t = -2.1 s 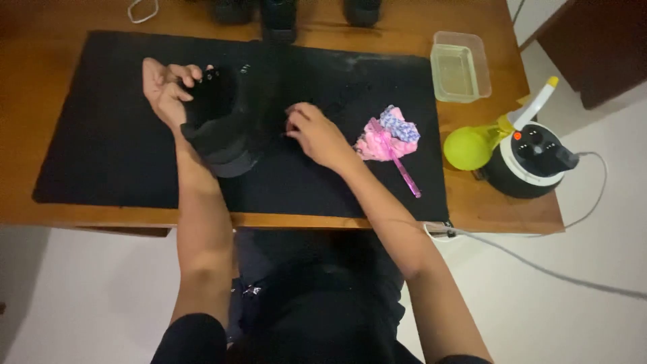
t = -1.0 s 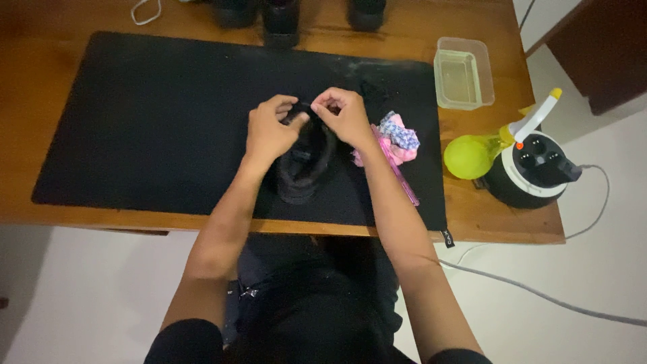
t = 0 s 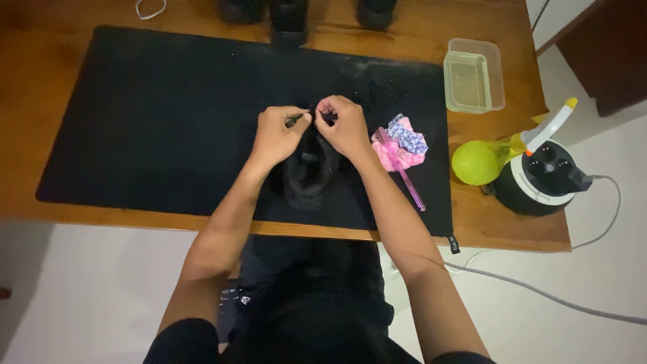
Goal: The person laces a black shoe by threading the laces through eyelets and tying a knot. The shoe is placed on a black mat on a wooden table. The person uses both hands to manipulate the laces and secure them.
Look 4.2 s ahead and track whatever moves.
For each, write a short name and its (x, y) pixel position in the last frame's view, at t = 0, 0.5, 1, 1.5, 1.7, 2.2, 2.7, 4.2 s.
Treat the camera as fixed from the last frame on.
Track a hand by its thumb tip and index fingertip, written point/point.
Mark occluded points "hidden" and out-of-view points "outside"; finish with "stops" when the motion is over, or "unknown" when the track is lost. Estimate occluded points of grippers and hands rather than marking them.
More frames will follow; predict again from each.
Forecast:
black shoelace: (311, 115) (310, 109) (304, 105) (298, 111) (290, 115) (302, 115) (301, 114) (292, 115)
left hand: (305, 113)/(313, 114) (305, 107)/(308, 99) (279, 85)/(285, 90) (285, 104)/(287, 98) (269, 107)/(267, 112) (280, 111)/(281, 119) (255, 78)/(267, 89) (265, 92)/(240, 63)
right hand: (316, 113)/(318, 112) (316, 110)/(316, 109) (314, 114)/(315, 108) (311, 117)/(312, 114) (307, 122)/(307, 120) (320, 114)/(324, 111) (321, 120)/(325, 125) (327, 129)/(318, 121)

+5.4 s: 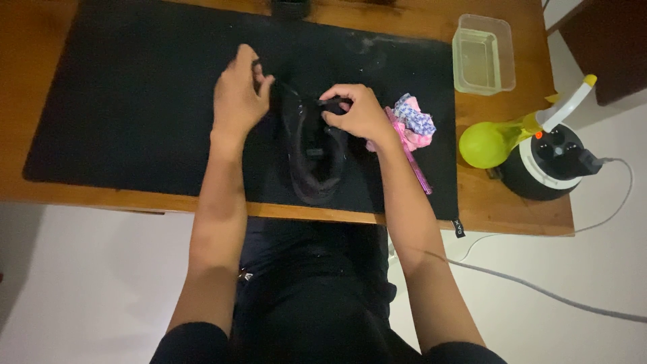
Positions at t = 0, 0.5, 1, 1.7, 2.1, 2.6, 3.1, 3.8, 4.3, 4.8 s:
black shoelace: (295, 94) (302, 98) (299, 93) (273, 92) (297, 96) (280, 84) (271, 93) (285, 85) stops
left hand: (269, 81)/(261, 66) (298, 97)/(275, 63) (259, 69)/(266, 69) (143, 76)/(141, 71) (291, 90)/(287, 83) (215, 47)/(211, 59) (202, 45)/(211, 54) (252, 60)/(244, 67) (219, 50)/(216, 58) (238, 67)/(220, 53)

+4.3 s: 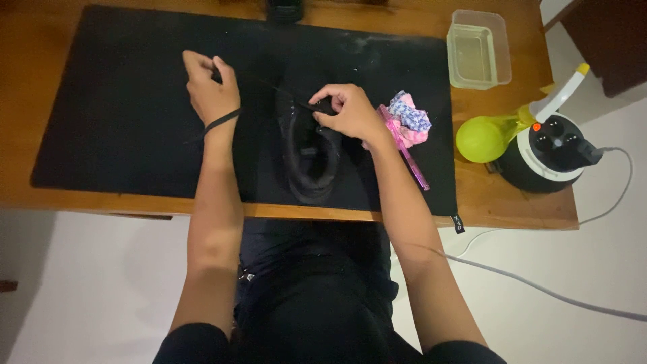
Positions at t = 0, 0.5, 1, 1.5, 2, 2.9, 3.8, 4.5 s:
black shoelace: (281, 93) (281, 92) (310, 92) (315, 87) (327, 96) (324, 91) (328, 88) (330, 89)
left hand: (215, 59)/(212, 66) (235, 74)/(217, 61) (307, 93)/(311, 88) (309, 84)/(311, 87) (320, 96)/(319, 94) (317, 97)/(317, 97) (291, 71)/(318, 82) (315, 109)/(325, 89)
right hand: (314, 113)/(310, 106) (318, 110)/(316, 110) (313, 87)/(314, 87) (309, 125)/(325, 94) (332, 94)/(332, 100) (329, 88)/(325, 87) (340, 82)/(339, 92) (332, 85)/(338, 91)

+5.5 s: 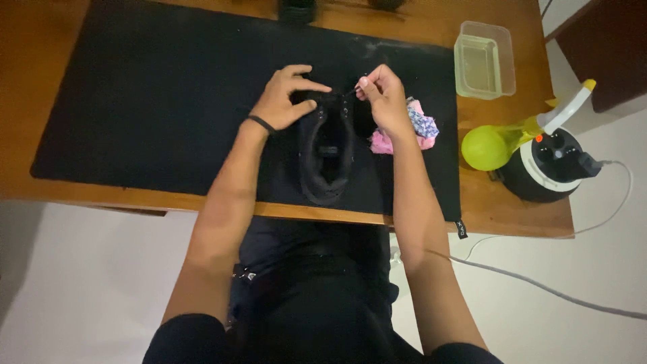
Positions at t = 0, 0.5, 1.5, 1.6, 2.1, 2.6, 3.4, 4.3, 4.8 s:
black shoelace: (342, 94) (330, 95) (359, 94) (361, 96) (358, 95) (350, 105) (342, 99) (362, 99) (344, 108)
left hand: (314, 104)/(328, 89) (297, 83)/(294, 88) (326, 114)/(341, 105) (322, 112)/(336, 106) (344, 106)/(355, 90) (350, 113)/(348, 107) (318, 80)/(338, 92) (345, 120)/(352, 108) (342, 110)/(350, 87)
right hand: (362, 77)/(364, 85) (359, 78)/(362, 86) (418, 60)/(414, 67) (441, 57)/(435, 68) (369, 76)/(370, 70) (350, 102)/(354, 101) (348, 102)/(349, 93) (414, 61)/(430, 67) (344, 108)/(347, 112)

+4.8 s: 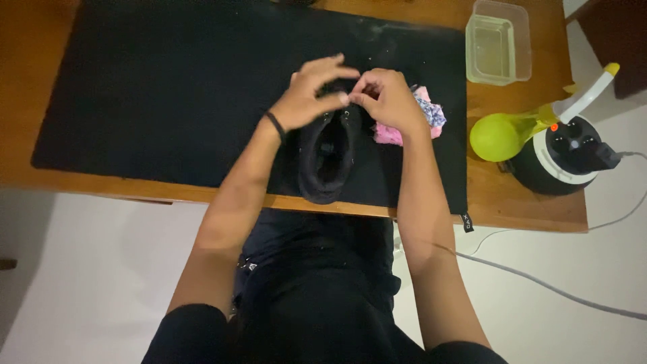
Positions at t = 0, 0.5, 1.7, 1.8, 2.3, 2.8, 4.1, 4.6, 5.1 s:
black shoelace: (350, 97) (362, 89) (347, 98) (351, 98) (366, 93) (337, 96) (348, 93) (344, 91) (340, 90)
left hand: (348, 99)/(356, 74) (344, 115)/(356, 95) (328, 91)/(335, 62) (350, 116)/(363, 81) (348, 119)/(359, 97) (304, 99)/(307, 96) (283, 54)/(281, 47) (320, 78)/(316, 82) (299, 57)/(298, 68)
right hand: (350, 96)/(354, 101) (391, 78)/(384, 82) (353, 96)/(352, 97) (355, 96)/(357, 98) (442, 58)/(444, 64) (356, 99)/(353, 98) (403, 68)/(394, 70) (404, 71)/(394, 67) (381, 87)/(372, 77)

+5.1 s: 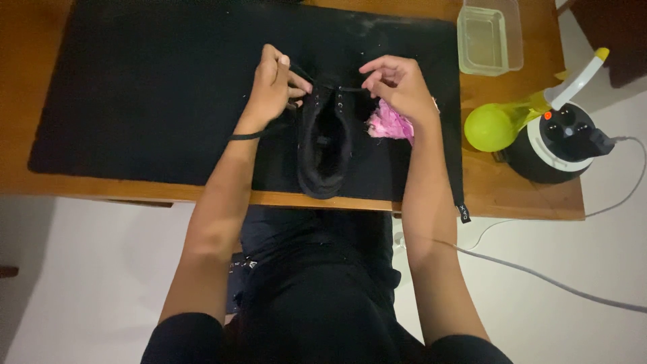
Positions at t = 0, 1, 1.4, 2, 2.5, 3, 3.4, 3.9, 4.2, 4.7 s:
left hand: (287, 55)/(286, 66) (286, 63)/(282, 57) (277, 61)/(272, 51) (305, 73)/(279, 50) (296, 65)/(274, 46) (270, 46)/(264, 52) (260, 42)/(259, 48) (316, 91)/(304, 50) (306, 85)/(304, 87) (289, 67)/(291, 69)
right hand: (370, 83)/(360, 73) (375, 73)/(363, 70) (381, 71)/(369, 66) (364, 84)/(362, 73) (363, 85)/(362, 76) (372, 80)/(368, 71) (385, 76)/(370, 69) (386, 71)/(372, 68) (383, 70)/(371, 69) (381, 83)/(365, 72)

